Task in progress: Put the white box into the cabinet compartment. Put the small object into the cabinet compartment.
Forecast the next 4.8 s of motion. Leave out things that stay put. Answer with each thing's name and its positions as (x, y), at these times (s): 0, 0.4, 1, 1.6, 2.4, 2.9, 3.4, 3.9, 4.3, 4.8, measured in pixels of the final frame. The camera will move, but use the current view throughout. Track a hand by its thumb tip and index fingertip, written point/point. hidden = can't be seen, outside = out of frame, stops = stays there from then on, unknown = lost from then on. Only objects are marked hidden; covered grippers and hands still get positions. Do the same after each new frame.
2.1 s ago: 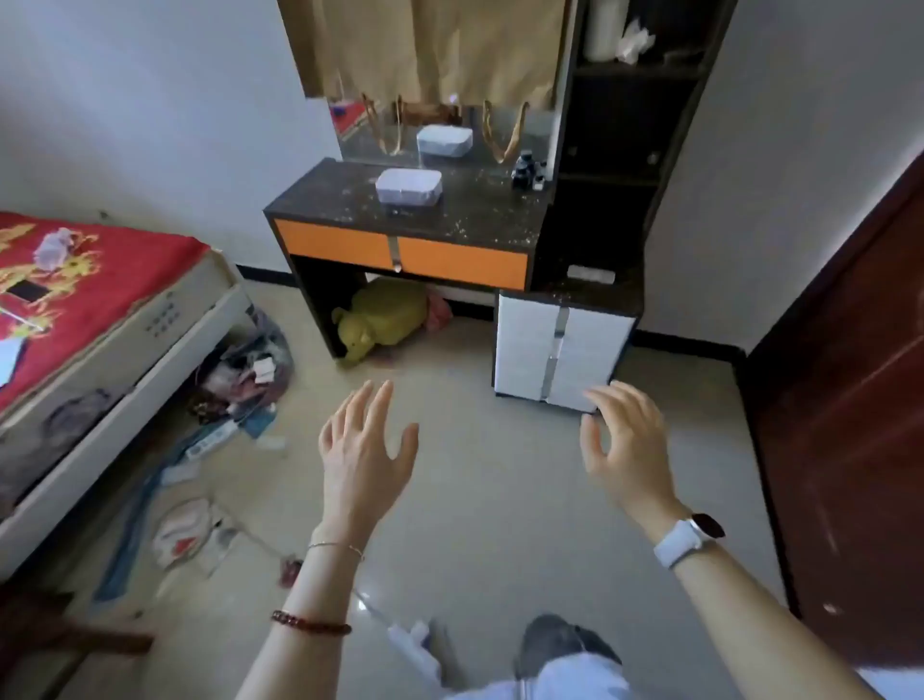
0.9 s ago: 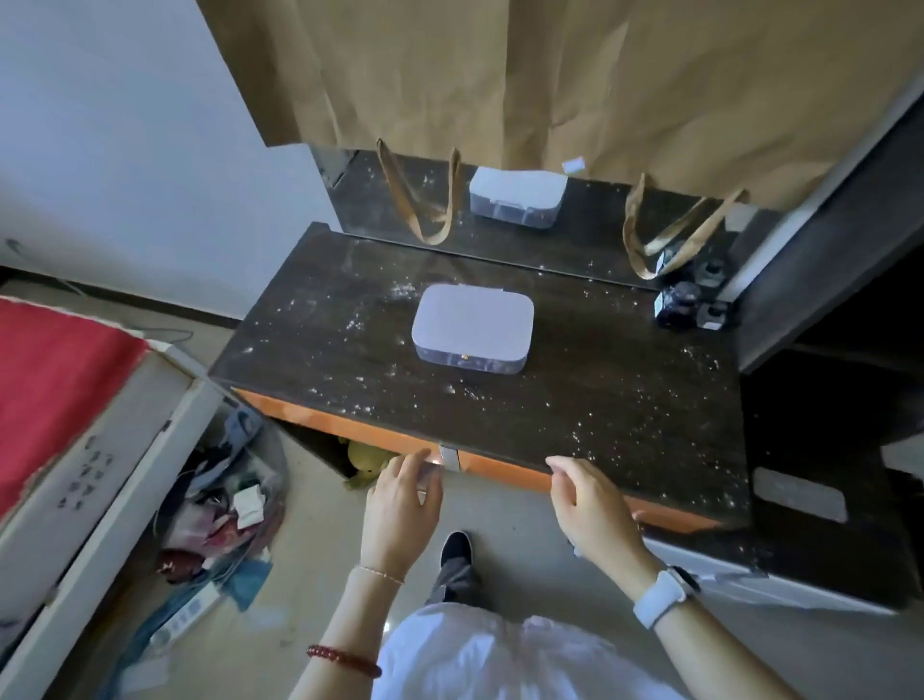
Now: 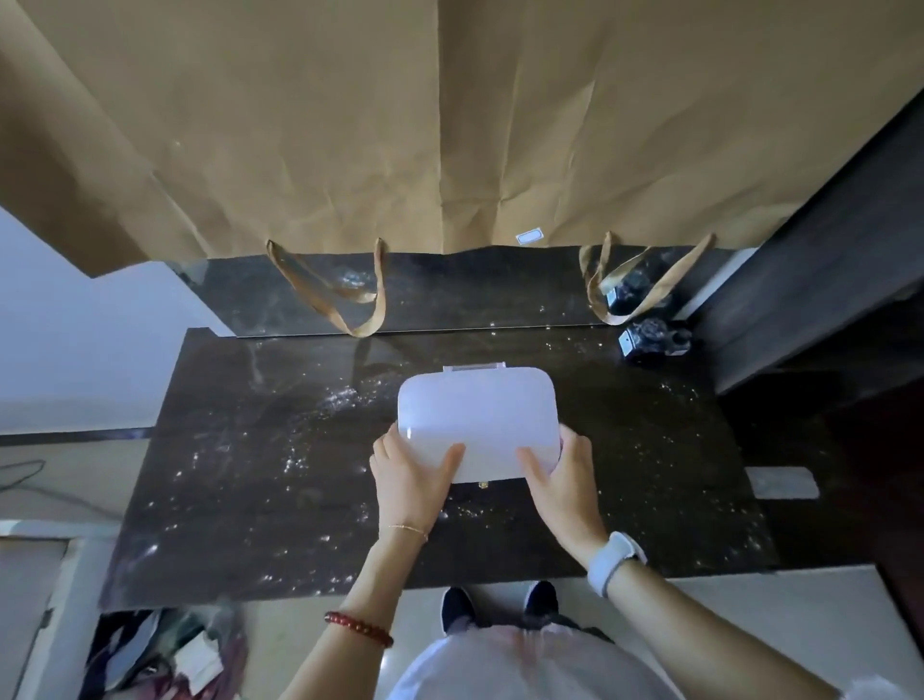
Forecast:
white lidded box: (478, 421) (734, 440) (919, 347) (882, 308) stops
small clear plastic case: (781, 482) (781, 482) (781, 482) (781, 482) (762, 482) (825, 449) (878, 423) (917, 394) (916, 306) outside
black ink bottle: (644, 341) (644, 341) (644, 341) (644, 341) (644, 341) (644, 341) (651, 339) (682, 382) (811, 396) outside
left hand: (457, 442)/(407, 424) (698, 463)/(647, 401) (905, 377)/(823, 345) (862, 349)/(804, 314) (751, 470)/(716, 433) (739, 445)/(708, 405) (666, 360)/(638, 312) (704, 403)/(675, 364) (835, 424)/(806, 373) outside/(914, 339)
right hand: (517, 447)/(540, 426) (775, 485)/(805, 456) outside (919, 341)/outside (784, 487)/(766, 457) (844, 470)/(832, 434) (883, 443)/(896, 405) (908, 416)/outside (920, 321)/outside outside

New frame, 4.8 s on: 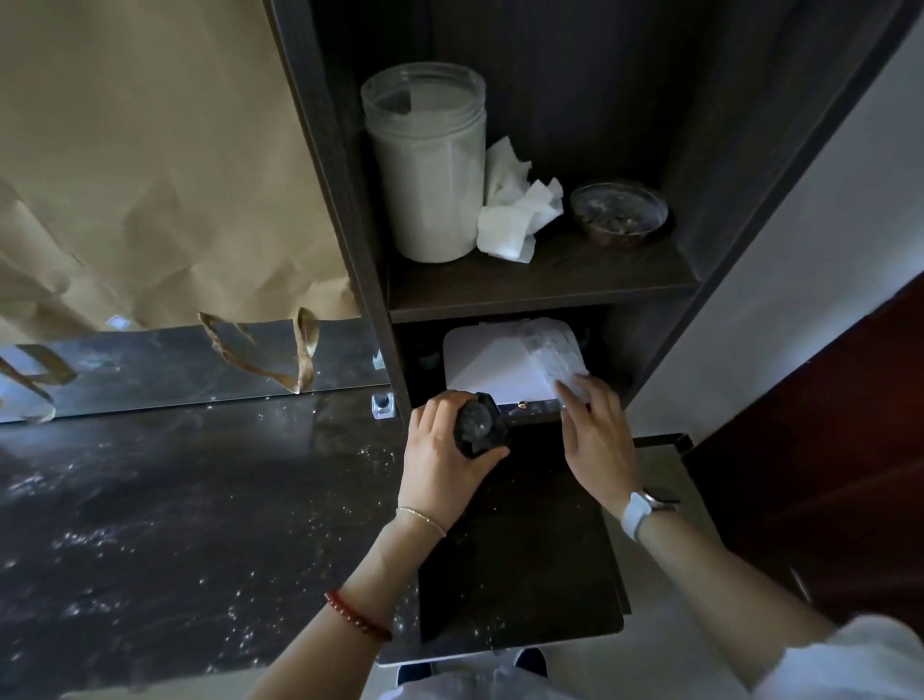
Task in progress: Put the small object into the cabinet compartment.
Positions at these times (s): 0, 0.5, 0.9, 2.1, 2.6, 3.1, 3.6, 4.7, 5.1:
black ink bottle: (479, 424) (513, 369) (519, 353) (503, 354) (503, 354) (503, 354) (503, 354) (503, 354) hidden
small square glass bottle: (383, 406) (383, 406) (383, 406) (374, 410) (408, 476) (536, 404) (510, 366) (526, 386) hidden
left hand: (504, 451)/(468, 400) (529, 391)/(499, 341) (528, 376)/(501, 321) (308, 504)/(280, 473) (337, 446)/(325, 423) (402, 391)/(385, 355) (403, 390)/(385, 355) outside outside
right hand: (567, 410)/(561, 382) (569, 410)/(562, 369) (562, 412)/(557, 369) (370, 433)/(367, 419) (400, 489)/(399, 447) (517, 414)/(539, 385) (490, 381)/(521, 359) outside outside

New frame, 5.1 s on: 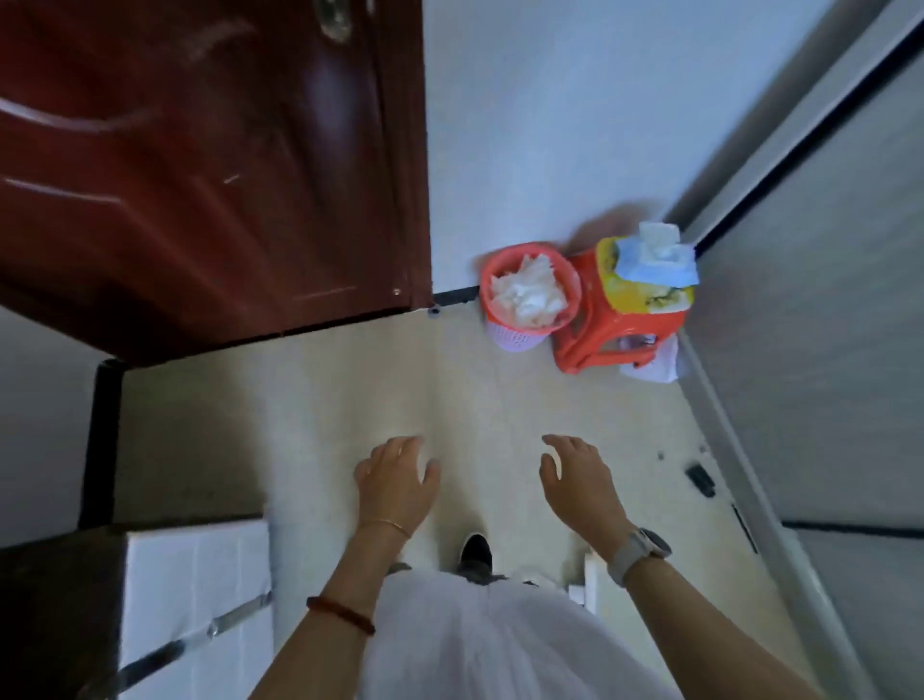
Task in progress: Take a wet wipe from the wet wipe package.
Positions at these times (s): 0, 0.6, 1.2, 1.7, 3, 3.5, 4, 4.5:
left hand: (432, 454)/(420, 431) (642, 242)/(622, 246) (661, 224)/(653, 223) (647, 272)/(639, 258) (649, 249)/(642, 248) (652, 259)/(658, 256) (653, 248)/(654, 252) (655, 256)/(652, 247)
right hand: (544, 453)/(544, 433) (717, 269)/(705, 286) (711, 236)/(703, 234) (660, 245)/(660, 244) (671, 259)/(662, 260) (672, 260)/(664, 259) (665, 253)/(664, 253) (688, 241)/(687, 241)

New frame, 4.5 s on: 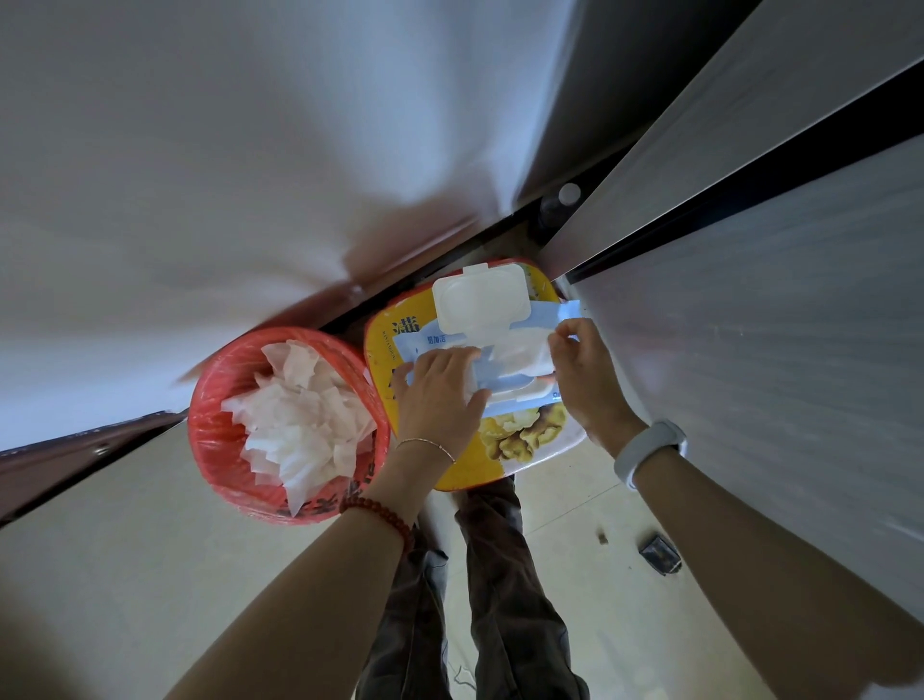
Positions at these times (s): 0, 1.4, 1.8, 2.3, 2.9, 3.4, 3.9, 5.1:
white wet wipe: (523, 354) (509, 351) (502, 410) (500, 404) (539, 322) (489, 373) (469, 427) (462, 416)
left hand: (481, 382)/(477, 345) (453, 374)/(462, 370) (449, 379)/(455, 371) (440, 378)/(451, 366) (447, 341)/(461, 342) (472, 357)/(481, 351) (507, 445)/(451, 473) (462, 437)/(478, 422)
right hand: (553, 331)/(550, 332) (529, 331)/(519, 331) (551, 374)/(534, 383) (518, 371)/(516, 375) (569, 338)/(568, 338) (569, 376)/(572, 347) (482, 397)/(473, 396) (492, 407)/(473, 423)

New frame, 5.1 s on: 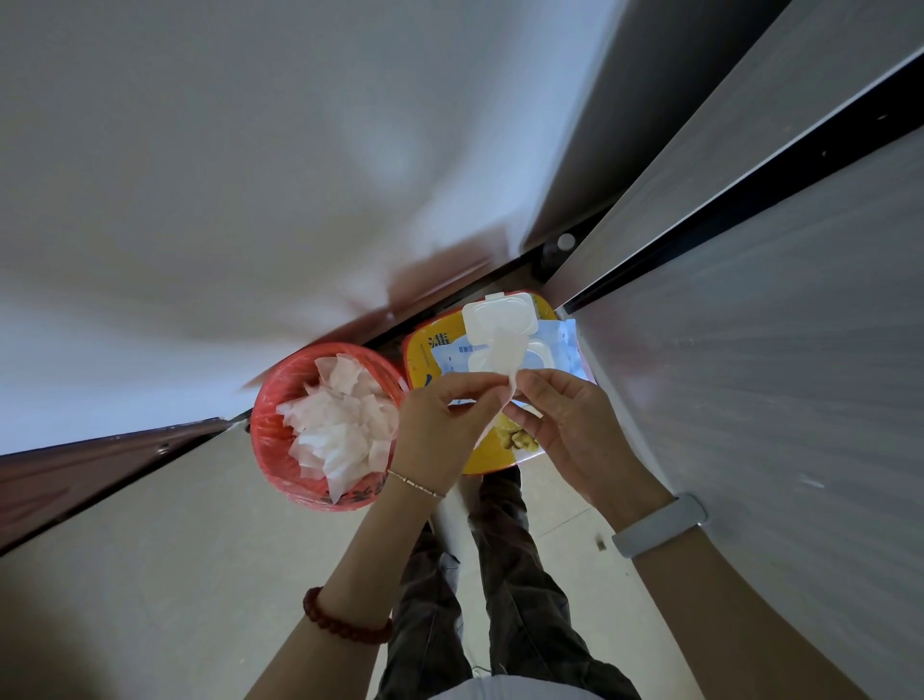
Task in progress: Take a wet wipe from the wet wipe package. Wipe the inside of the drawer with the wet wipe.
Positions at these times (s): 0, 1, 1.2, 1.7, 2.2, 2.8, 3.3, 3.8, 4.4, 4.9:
white wet wipe: (501, 372) (436, 410) (436, 409) (421, 432) (378, 452) outside hidden hidden outside outside
second white wet wipe: hidden (538, 385) (507, 387) (528, 426) (501, 361) (481, 375) (481, 375) hidden hidden hidden
left hand: (500, 387)/(512, 372) (347, 398)/(355, 395) (346, 389)/(354, 388) (312, 413)/(323, 408) (325, 437)/(331, 436) outside unknown
right hand: (518, 369)/(508, 376) (565, 362)/(554, 374) (510, 348)/(491, 351) (509, 404)/(501, 392) (490, 418)/(495, 370) outside unknown

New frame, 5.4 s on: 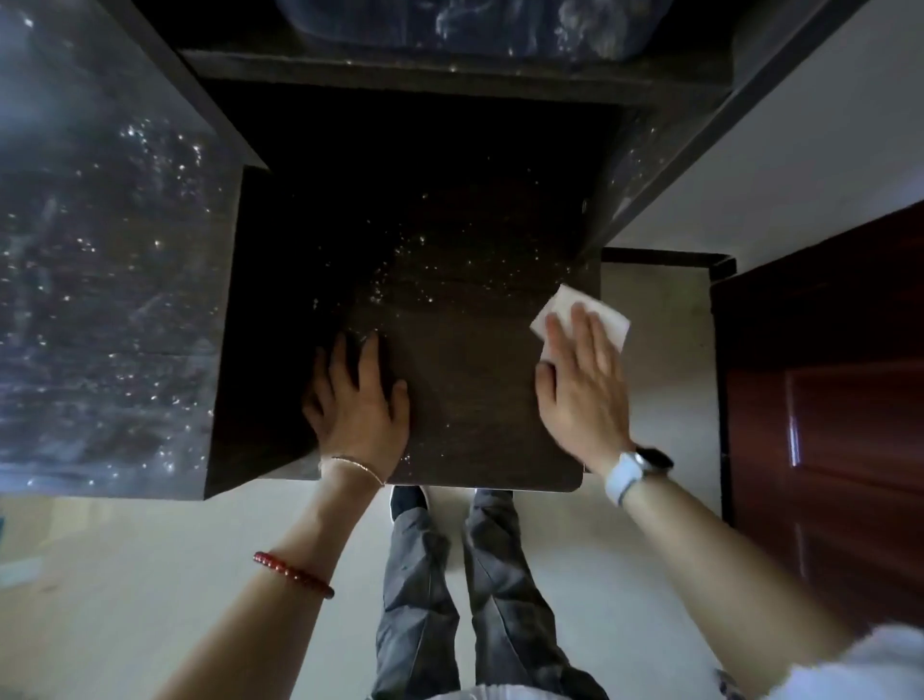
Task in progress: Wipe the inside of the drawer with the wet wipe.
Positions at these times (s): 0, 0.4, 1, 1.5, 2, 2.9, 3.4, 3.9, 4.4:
white wet wipe: (577, 323) (537, 314) (537, 199) (540, 173) (539, 188) (510, 193) (435, 237) (412, 196) (379, 209)
left hand: (397, 376)/(366, 331) (389, 371)/(366, 338) (390, 335)/(362, 293) (392, 334)/(367, 301) (390, 336)/(366, 303) (387, 339)/(366, 307) (361, 360)/(344, 335) (369, 391)/(345, 363) (366, 393)/(344, 361)
right hand: (542, 361)/(552, 317) (512, 350)/(519, 312) (500, 225)/(514, 190) (508, 186)/(537, 158) (507, 207)/(531, 180) (486, 223)/(495, 180) (437, 266)/(423, 228) (409, 219)/(397, 179) (380, 233)/(364, 192)

